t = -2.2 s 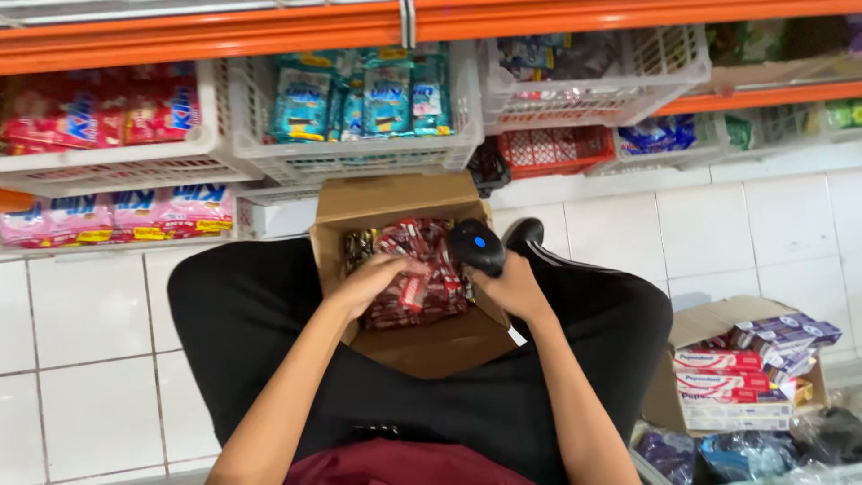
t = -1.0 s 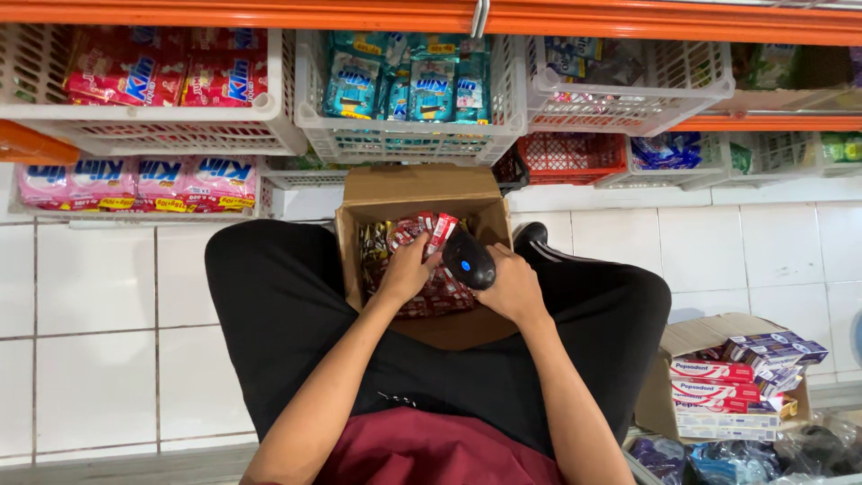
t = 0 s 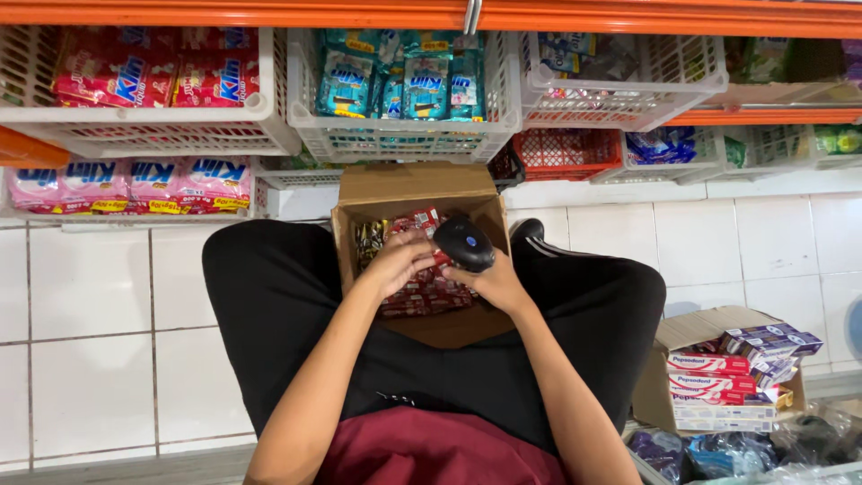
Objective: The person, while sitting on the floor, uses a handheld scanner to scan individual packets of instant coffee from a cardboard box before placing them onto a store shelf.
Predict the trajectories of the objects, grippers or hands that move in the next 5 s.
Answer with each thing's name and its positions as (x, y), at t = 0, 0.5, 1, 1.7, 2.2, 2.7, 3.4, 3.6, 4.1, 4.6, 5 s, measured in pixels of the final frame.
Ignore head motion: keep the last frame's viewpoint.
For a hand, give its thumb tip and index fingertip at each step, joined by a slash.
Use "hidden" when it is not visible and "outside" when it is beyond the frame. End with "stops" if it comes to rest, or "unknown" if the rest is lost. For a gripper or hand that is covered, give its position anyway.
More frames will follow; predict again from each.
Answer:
black handheld barcode scanner: (466, 247) (488, 223) (470, 257) (455, 261) (477, 239) (463, 265) (507, 235) (489, 235) (465, 263) (491, 239) (483, 238)
strip of red Nescafe coffee sachets: (434, 256) (448, 244) (437, 247) (433, 236) (434, 244) (431, 239) (458, 252) (443, 254) (431, 248) (449, 245) (439, 251)
left hand: (430, 243)/(435, 236) (444, 270)/(441, 229) (439, 269)/(437, 224) (421, 228)/(435, 224) (437, 262)/(431, 227) (437, 252)/(428, 225) (453, 278)/(456, 248) (442, 270)/(438, 236) (434, 257)/(429, 230) (447, 262)/(452, 257) (444, 266)/(439, 241)
right hand: (446, 272)/(455, 252) (468, 235)/(471, 234) (470, 276)/(475, 252) (439, 292)/(440, 282) (466, 259)/(474, 248) (459, 291)/(464, 270) (490, 242)/(472, 221) (469, 253)/(473, 244) (463, 289)/(469, 266) (470, 247)/(459, 232) (472, 259)/(482, 250)

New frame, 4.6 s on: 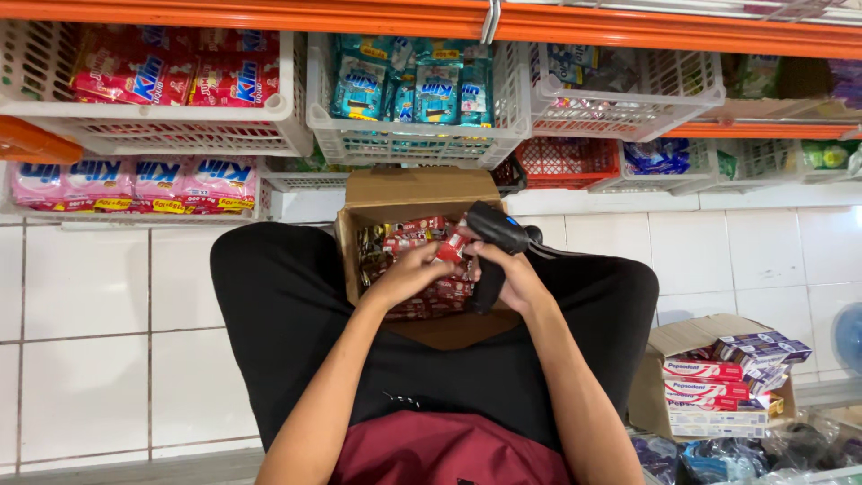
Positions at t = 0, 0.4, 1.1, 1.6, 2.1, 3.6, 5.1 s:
black handheld barcode scanner: (494, 242) (486, 242) (465, 271) (500, 239) (468, 272) (496, 236) (470, 267)
strip of red Nescafe coffee sachets: (453, 248) (441, 254) (437, 246) (453, 241) (433, 257) (444, 270) (432, 247)
left hand: (449, 265)/(454, 260) (445, 269)/(441, 244) (436, 267)/(434, 230) (454, 261)/(460, 249) (431, 272)/(426, 235) (456, 277)/(451, 244) (439, 260)/(430, 223)
right hand: (474, 250)/(462, 235) (475, 262)/(484, 253) (462, 294)/(469, 270) (478, 250)/(469, 233) (467, 296)/(472, 276) (475, 243)/(473, 231) (472, 287)/(478, 271)

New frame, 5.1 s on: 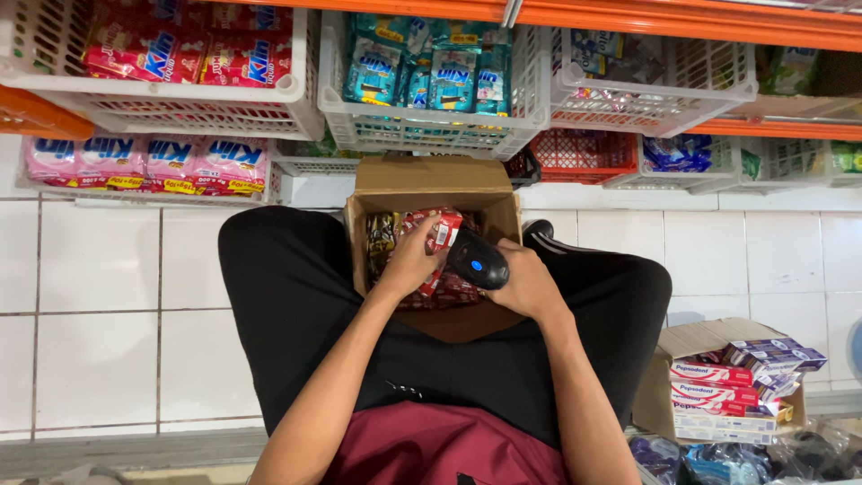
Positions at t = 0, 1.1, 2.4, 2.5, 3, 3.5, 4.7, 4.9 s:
black handheld barcode scanner: (478, 261) (485, 246) (496, 230) (486, 243) (480, 252) (458, 278) (482, 252) (467, 276)
left hand: (447, 253)/(438, 216) (444, 260)/(440, 227) (450, 264)/(448, 223) (446, 260)/(443, 219) (446, 260)/(443, 219) (435, 238)/(432, 217) (441, 269)/(442, 230) (434, 257)/(429, 229)
right hand: (480, 282)/(487, 266) (477, 272)/(483, 267) (476, 250)/(479, 243) (476, 266)/(485, 255) (475, 274)/(480, 256) (453, 309)/(455, 296) (481, 278)/(487, 270) (475, 299)/(479, 282)

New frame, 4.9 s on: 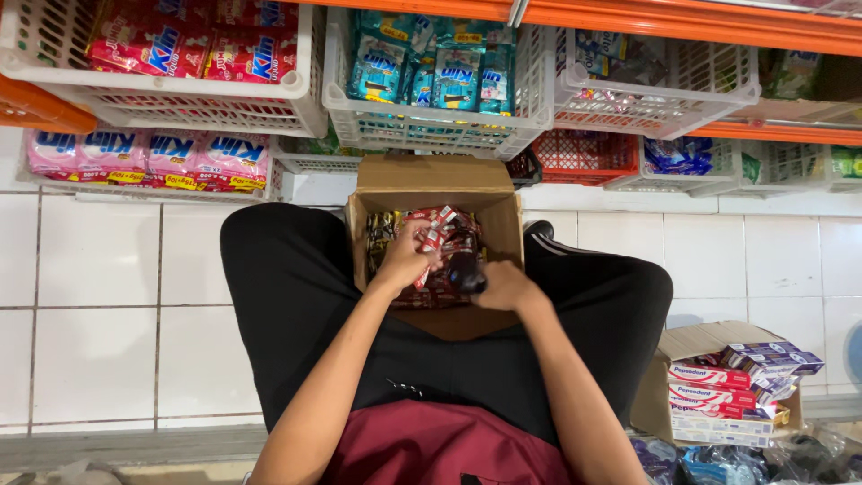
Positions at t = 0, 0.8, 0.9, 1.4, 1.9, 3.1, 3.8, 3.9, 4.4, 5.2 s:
black handheld barcode scanner: (467, 273) (449, 79) (427, 59) (431, 90) stops
strip of red Nescafe coffee sachets: (434, 240) (423, 213) (427, 208) (422, 201) (469, 256) (439, 208) (403, 185) (381, 194) (349, 181) (455, 210)
left hand: (435, 255)/(431, 226) (424, 220)/(420, 207) (428, 222)/(425, 211) (431, 216)/(433, 203) (406, 241)/(374, 177) (411, 243)/(462, 177) (413, 161)/(424, 141) (353, 142)/(369, 118) (230, 128)/(226, 98) (476, 267)/(474, 156)
right hand: (475, 297)/(479, 280) (470, 128)/(471, 69) (452, 91)/(450, 36) (486, 207)/(459, 197) (493, 291)/(483, 286) (459, 261)/(454, 220) (408, 293)/(417, 285) (423, 292)/(430, 272) (470, 271)/(466, 255) (480, 170)/(495, 112)

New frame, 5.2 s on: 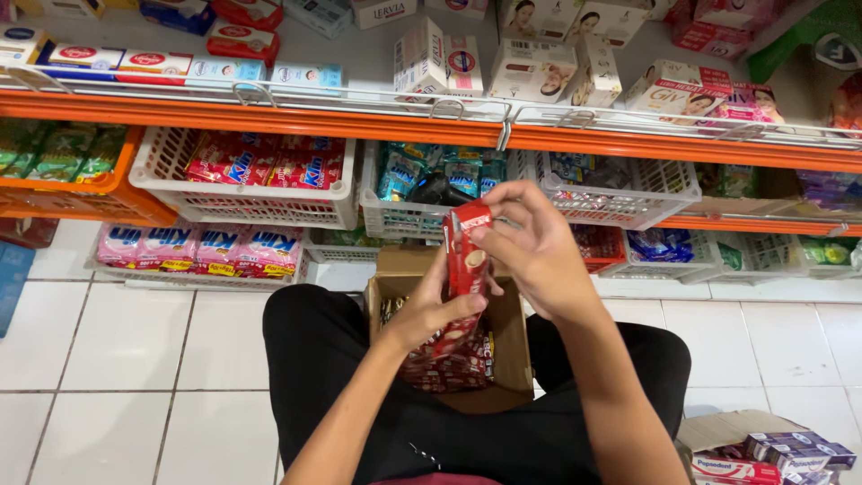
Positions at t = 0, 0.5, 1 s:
strip of red Nescafe coffee sachets: (466, 263) (427, 253) (405, 265)
left hand: (482, 302)/(478, 231) (458, 258)/(442, 237) (402, 222)/(378, 205)
right hand: (481, 234)/(489, 201) (481, 269)/(490, 219) (477, 360)/(477, 336)

